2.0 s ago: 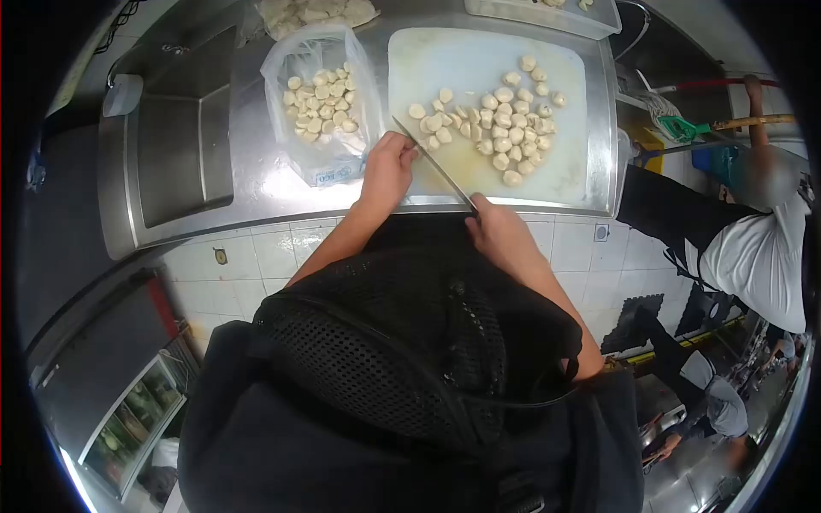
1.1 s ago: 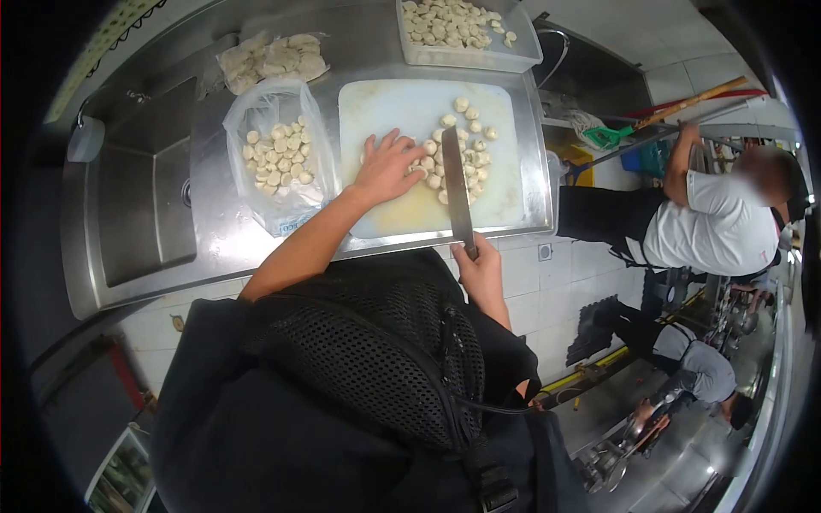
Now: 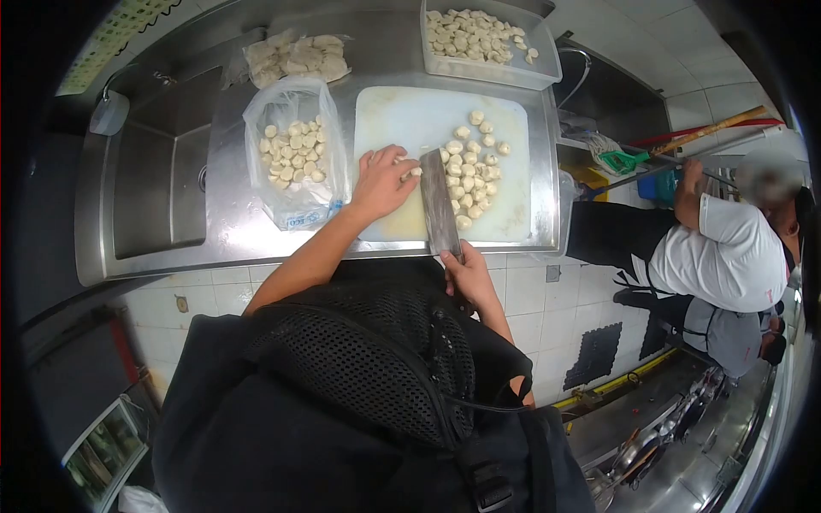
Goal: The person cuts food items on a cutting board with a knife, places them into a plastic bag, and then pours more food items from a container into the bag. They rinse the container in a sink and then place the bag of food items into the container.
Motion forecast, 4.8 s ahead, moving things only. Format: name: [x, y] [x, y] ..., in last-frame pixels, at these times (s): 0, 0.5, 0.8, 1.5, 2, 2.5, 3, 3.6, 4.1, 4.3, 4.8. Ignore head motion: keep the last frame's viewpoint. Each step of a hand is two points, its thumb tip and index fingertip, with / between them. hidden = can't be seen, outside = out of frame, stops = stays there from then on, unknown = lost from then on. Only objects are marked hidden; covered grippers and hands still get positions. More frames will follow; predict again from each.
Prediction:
steel cleaver with dark handle: [440, 215] [409, 214] [388, 181] [510, 201] [518, 218] [443, 204] [435, 207] [415, 189] [429, 186] [475, 186] [531, 205]
handful of halved fish balls: [408, 173] [393, 172] [352, 132] hidden hidden hidden hidden hidden hidden hidden hidden
small bunch of pale fish balls: hidden hidden hidden hidden [447, 105] [410, 177] [413, 186] [407, 185] [407, 184] [419, 183] [405, 178]
left hand: [415, 181]/[416, 166] [406, 173]/[398, 159] [365, 129]/[351, 116] [451, 125]/[467, 113] [439, 117]/[447, 105] [412, 187]/[403, 170] [404, 190]/[404, 173] [402, 189]/[404, 174] [403, 185]/[403, 161] [420, 191]/[424, 172] [484, 152]/[501, 145]
right hand: [442, 252]/[442, 255] [413, 239]/[411, 236] [389, 213]/[391, 206] [482, 239]/[497, 223] [494, 264]/[509, 242] [450, 253]/[458, 233] [445, 261]/[454, 239] [413, 236]/[424, 222] [432, 242]/[442, 213] [461, 238]/[476, 215] [504, 237]/[516, 224]

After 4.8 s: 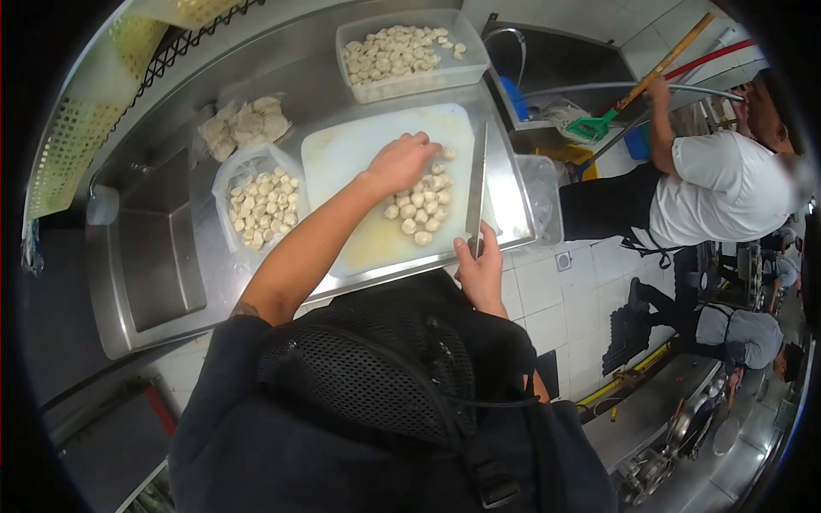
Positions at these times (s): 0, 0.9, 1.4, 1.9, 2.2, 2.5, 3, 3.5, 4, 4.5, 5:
steel cleaver with dark handle: [477, 203] [428, 191] [394, 231] [391, 239] [378, 225] [369, 227] [427, 196] [414, 203] [401, 221] [389, 231] [377, 213]
small bunch of pale fish balls: [349, 212] [326, 211] stops
small bunch of pale fish balls: hidden [369, 208] [372, 219] [371, 220] [369, 219] [369, 218] [351, 216] [334, 214] hidden hidden hidden
small bunch of pale fish balls: hidden hidden hidden hidden hidden hidden hidden [383, 202] [369, 206] [367, 207] [358, 201]
left hand: [420, 164]/[436, 152] [376, 217]/[362, 199] [373, 234]/[367, 211] [371, 228]/[366, 215] [369, 229]/[365, 217] [361, 234]/[358, 220] [365, 223]/[366, 210] [378, 219]/[384, 205] [367, 210]/[366, 203] [364, 207]/[367, 205] [350, 201]/[354, 196]
right hand: [455, 243]/[469, 226] [432, 244]/[438, 226] [409, 279]/[415, 254] [406, 286]/[412, 261] [394, 271]/[401, 256] [394, 273]/[395, 252] [427, 248]/[432, 229] [419, 259]/[427, 238] [413, 273]/[416, 250] [405, 280]/[413, 262] [399, 268]/[402, 242]

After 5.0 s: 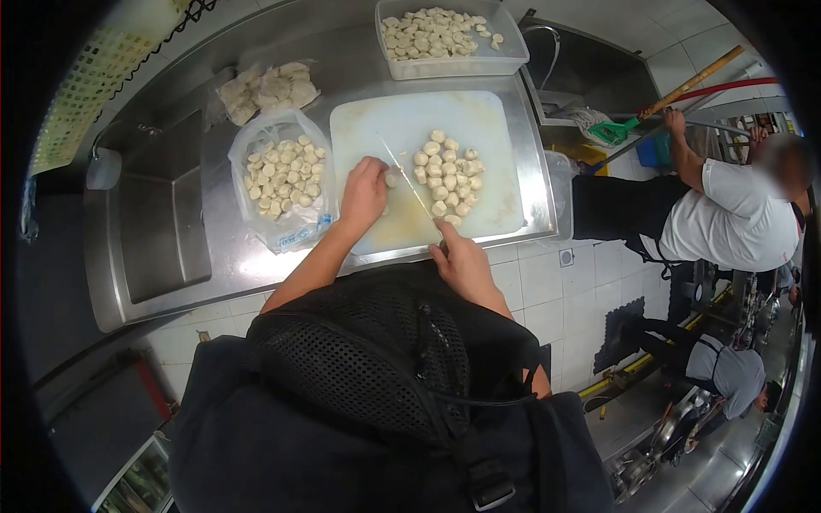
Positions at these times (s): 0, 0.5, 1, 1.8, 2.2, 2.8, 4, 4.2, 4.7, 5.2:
steel cleaver with dark handle: [414, 191] [431, 215] [390, 235] [490, 193] [525, 206] [461, 159] [397, 208] [384, 200] [443, 187] [543, 137]
small bunch of pale fish balls: [391, 177] [395, 179] [367, 183] hidden hidden hidden hidden hidden hidden hidden
left hand: [383, 177]/[387, 172] [391, 192]/[391, 176] [380, 178]/[371, 169] [429, 143]/[430, 123] [452, 143]/[456, 130] [387, 211]/[396, 194] [376, 200]/[374, 185] [377, 203]/[371, 184] [401, 190]/[396, 168] [389, 183]/[394, 171]
right hand: [433, 250]/[437, 223] [439, 254]/[440, 252] [398, 260]/[395, 253] [476, 228]/[479, 227] [506, 236]/[507, 234] [466, 208]/[467, 191] [410, 256]/[416, 238] [396, 248]/[404, 232] [439, 240]/[446, 223] [538, 156]/[536, 161]

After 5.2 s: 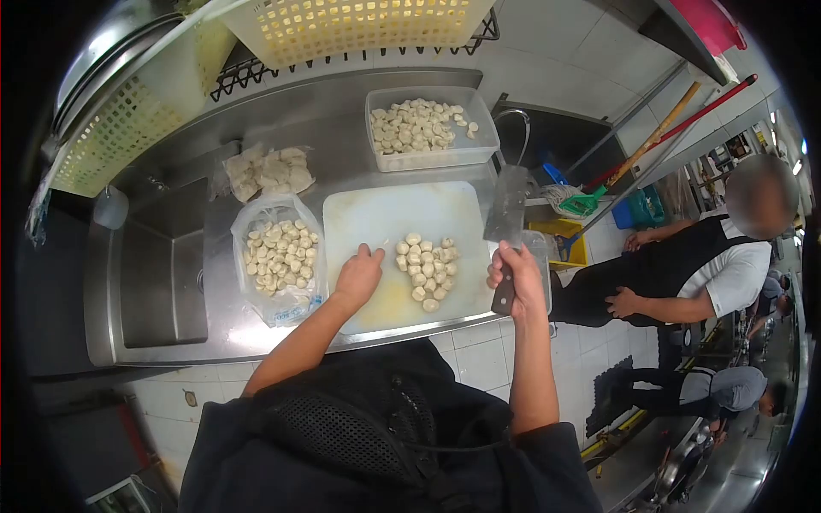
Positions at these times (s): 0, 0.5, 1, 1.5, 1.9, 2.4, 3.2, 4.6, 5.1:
steel cleaver with dark handle: [505, 224] [477, 260] [436, 280] [409, 294] [408, 296] [391, 291] [425, 273] [466, 280] [482, 296]
small bunch of pale fish balls: hidden hidden [387, 252] [385, 280] [385, 282] [378, 280] [395, 279] hidden hidden
left hand: [374, 269]/[379, 258] [331, 246]/[328, 218] [383, 264]/[395, 253] [383, 299]/[379, 269] [382, 288]/[380, 273] [375, 284]/[374, 272] [402, 281]/[397, 259] [345, 215]/[348, 197] [401, 247]/[412, 240]
right hand: [502, 242]/[501, 247] [462, 290]/[467, 282] [432, 324]/[436, 314] [417, 336]/[424, 321] [417, 339]/[421, 320] [406, 335]/[412, 324] [430, 322]/[435, 303] [454, 315]/[456, 307] [468, 336]/[471, 325]

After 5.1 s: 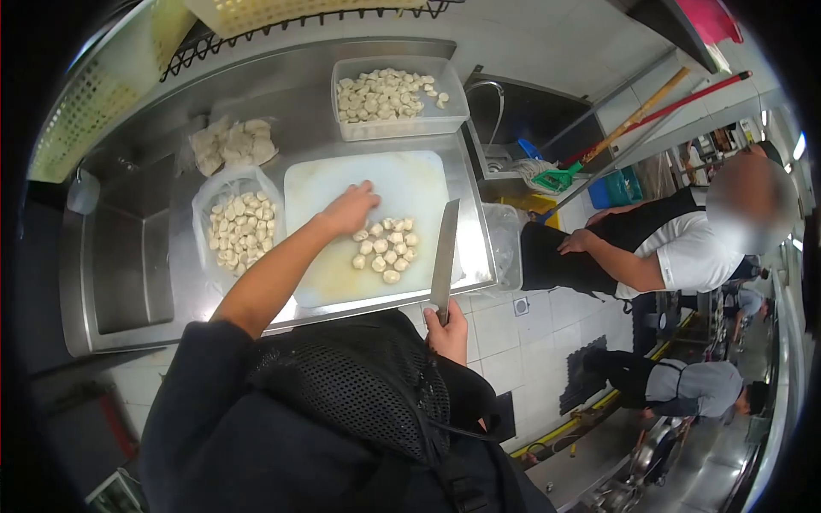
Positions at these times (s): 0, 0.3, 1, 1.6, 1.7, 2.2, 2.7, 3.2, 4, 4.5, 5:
steel cleaver with dark handle: [443, 268] [406, 252] [349, 268] [338, 269] [336, 268] [323, 253] [338, 233] [289, 243] [439, 265] [369, 271] [350, 272]
small bunch of pale fish balls: hidden hidden hidden hidden hidden hidden hidden hidden [363, 235] [328, 250] [326, 248]
left hand: [362, 217]/[374, 210] [320, 234]/[324, 215] [328, 265]/[316, 243] [323, 265]/[313, 246] [322, 264]/[313, 246] [325, 265]/[313, 240] [335, 243]/[332, 229] [229, 237]/[230, 231] [350, 242]/[376, 224] [331, 263]/[333, 237] [328, 260]/[322, 240]
right hand: [427, 309]/[430, 298] [405, 295]/[408, 278] [364, 306]/[368, 293] [355, 310]/[361, 295] [353, 309]/[360, 294] [340, 295]/[345, 281] [370, 281]/[370, 254] [328, 278]/[322, 253] [430, 314]/[436, 300] [379, 313]/[382, 295] [364, 312]/[368, 297]

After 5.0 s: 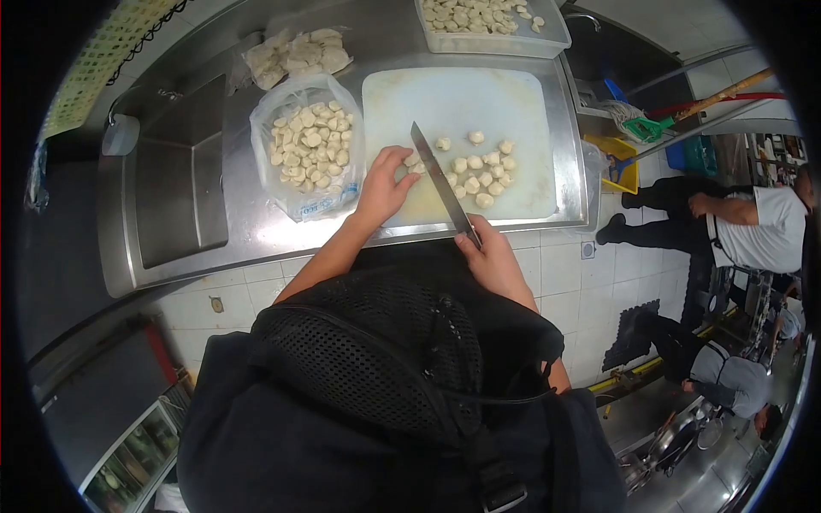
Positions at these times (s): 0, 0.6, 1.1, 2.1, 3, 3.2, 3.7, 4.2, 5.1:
steel cleaver with dark handle: [445, 191] [432, 184] [425, 152] [401, 175] [478, 146] [489, 151] [523, 165] [453, 179] [434, 181]
small bunch of pale fish balls: [414, 163] [409, 164] [410, 162] [405, 175] [322, 123] hidden hidden hidden hidden
small bunch of pale fish balls: hidden hidden hidden hidden [439, 145] [439, 145] [427, 153] [417, 160] [415, 164]
left hand: [416, 177]/[410, 154] [410, 173]/[408, 154] [408, 173]/[403, 154] [396, 193]/[392, 181] [339, 114]/[331, 109] [327, 120]/[313, 104] [443, 157]/[470, 140] [425, 172]/[412, 147] [413, 173]/[406, 158]
right hand: [459, 238]/[463, 221] [442, 229]/[451, 221] [432, 204]/[444, 194] [418, 215]/[424, 204] [474, 193]/[478, 188] [482, 191]/[486, 185] [509, 204]/[512, 196] [462, 223]/[465, 208] [444, 229]/[452, 215]

